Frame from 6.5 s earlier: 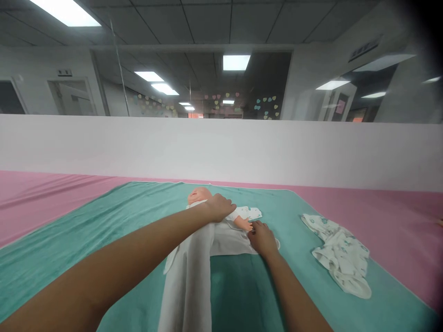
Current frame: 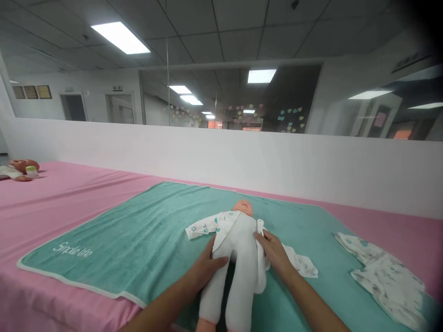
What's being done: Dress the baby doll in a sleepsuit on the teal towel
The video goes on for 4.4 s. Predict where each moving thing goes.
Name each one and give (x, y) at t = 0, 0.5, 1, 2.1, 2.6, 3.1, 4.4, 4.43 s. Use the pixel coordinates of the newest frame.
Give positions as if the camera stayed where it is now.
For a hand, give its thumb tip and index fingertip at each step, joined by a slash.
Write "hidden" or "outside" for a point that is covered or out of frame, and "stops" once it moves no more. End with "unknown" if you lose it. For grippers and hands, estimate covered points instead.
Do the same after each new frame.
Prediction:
baby doll with white cloth body: (239, 251) (249, 254) (252, 245) (269, 237) stops
white printed sleepsuit top: (234, 231) (247, 234) (253, 229) (263, 217) (267, 215) (265, 219) (267, 223) (267, 223)
left hand: (227, 255)/(224, 233) (235, 243)/(234, 237) (245, 225)/(237, 218) (251, 225)/(249, 230) (260, 228)/(261, 228) (253, 229)/(250, 227) (256, 243)/(261, 246) (256, 243)/(261, 246)
right hand: (254, 238)/(259, 247) (254, 232)/(252, 237) (272, 240)/(269, 231) (274, 233)/(278, 231) (286, 224)/(287, 233) (311, 234)/(309, 244) (339, 266)/(333, 253) (348, 272)/(344, 260)

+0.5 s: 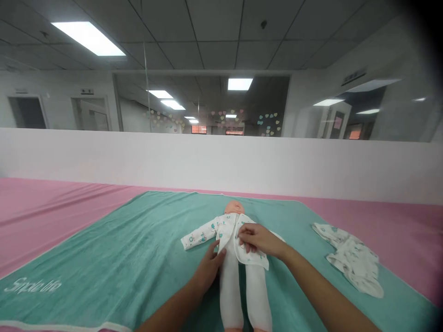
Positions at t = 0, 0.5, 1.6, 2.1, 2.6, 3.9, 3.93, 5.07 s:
baby doll with white cloth body: (240, 255) (242, 246) (257, 236) stops
white printed sleepsuit top: (237, 236) (242, 230) (250, 217) (254, 215) (252, 219) stops
white printed sleepsuit pants: (352, 257) (352, 257) (352, 257) (352, 257) (352, 257) (352, 257) (351, 250) outside
left hand: (226, 247)/(224, 241) (235, 228)/(227, 222) (240, 227)/(238, 232) (248, 228)/(249, 228) (242, 230)/(240, 229) (246, 244)/(250, 245) (246, 244)/(250, 246) outside
right hand: (243, 234)/(241, 238) (260, 238)/(256, 230) (261, 231)/(265, 229) (271, 221)/(272, 230) (292, 227)/(291, 237) (316, 253)/(311, 242) (324, 256)/(320, 247) unknown

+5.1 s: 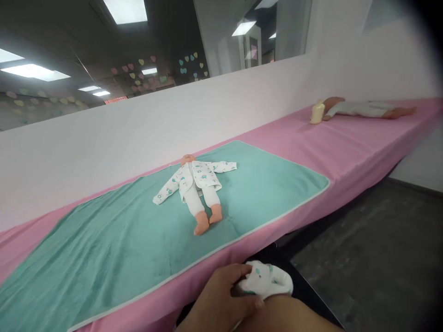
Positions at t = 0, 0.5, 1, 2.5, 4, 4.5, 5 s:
white printed sleepsuit pants: (267, 280) hidden hidden hidden (256, 243) (236, 247) (224, 232)
left hand: (258, 298)/(257, 271) (220, 245)/(223, 238) (185, 301)/(173, 290) (198, 232)/(201, 215) (226, 237)/(226, 239) (220, 264)/(217, 253) (210, 213)/(212, 208)

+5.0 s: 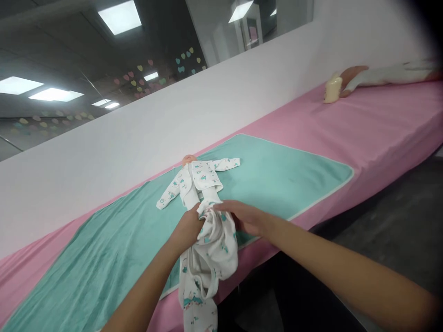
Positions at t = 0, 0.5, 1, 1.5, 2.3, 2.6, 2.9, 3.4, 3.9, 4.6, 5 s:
white printed sleepsuit pants: (208, 254) (214, 241) (216, 228) (207, 229) (197, 223) (197, 217) (198, 213) (197, 216) (193, 222) (191, 219) (188, 218)
right hand: (213, 216)/(207, 215) (219, 202)/(222, 202) (223, 191)/(222, 189) (220, 183)/(227, 184) (192, 192)/(193, 191) (182, 201)/(185, 202) (180, 189)/(187, 192) (180, 194)/(184, 200) (180, 212)/(183, 209) (180, 202)/(182, 202) (181, 207)/(182, 206)

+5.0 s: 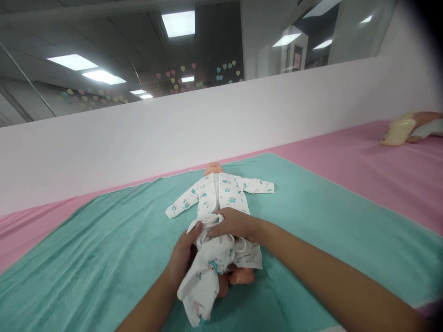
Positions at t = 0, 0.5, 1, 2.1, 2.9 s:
white printed sleepsuit pants: (215, 258) (223, 252) (222, 249) stops
left hand: (204, 222)/(217, 220) (218, 238)/(219, 237) (205, 227)/(217, 225) (204, 228)/(211, 218) (201, 228)/(210, 215)
right hand: (209, 238)/(207, 233) (211, 225)/(207, 226) (214, 231)/(212, 228) (211, 238)/(206, 233) (212, 246)/(207, 239)

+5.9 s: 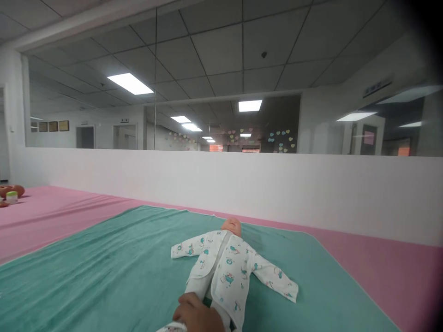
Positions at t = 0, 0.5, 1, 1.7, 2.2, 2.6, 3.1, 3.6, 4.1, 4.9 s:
white printed sleepsuit top: (224, 264) (224, 264) (224, 264) (217, 254) (214, 252) (217, 258) (209, 258) stops
white printed sleepsuit pants: (176, 327) (182, 314) (170, 327) (186, 324) (186, 324) (186, 324) outside outside outside outside
right hand: (178, 330)/(170, 323) outside/(174, 304) outside/(183, 305) (220, 268)/(221, 276) (217, 266)/(222, 270) (276, 279)/(281, 290) (226, 303)/(233, 312) (207, 323)/(211, 327) (212, 302)/(218, 305) (223, 275)/(225, 285)

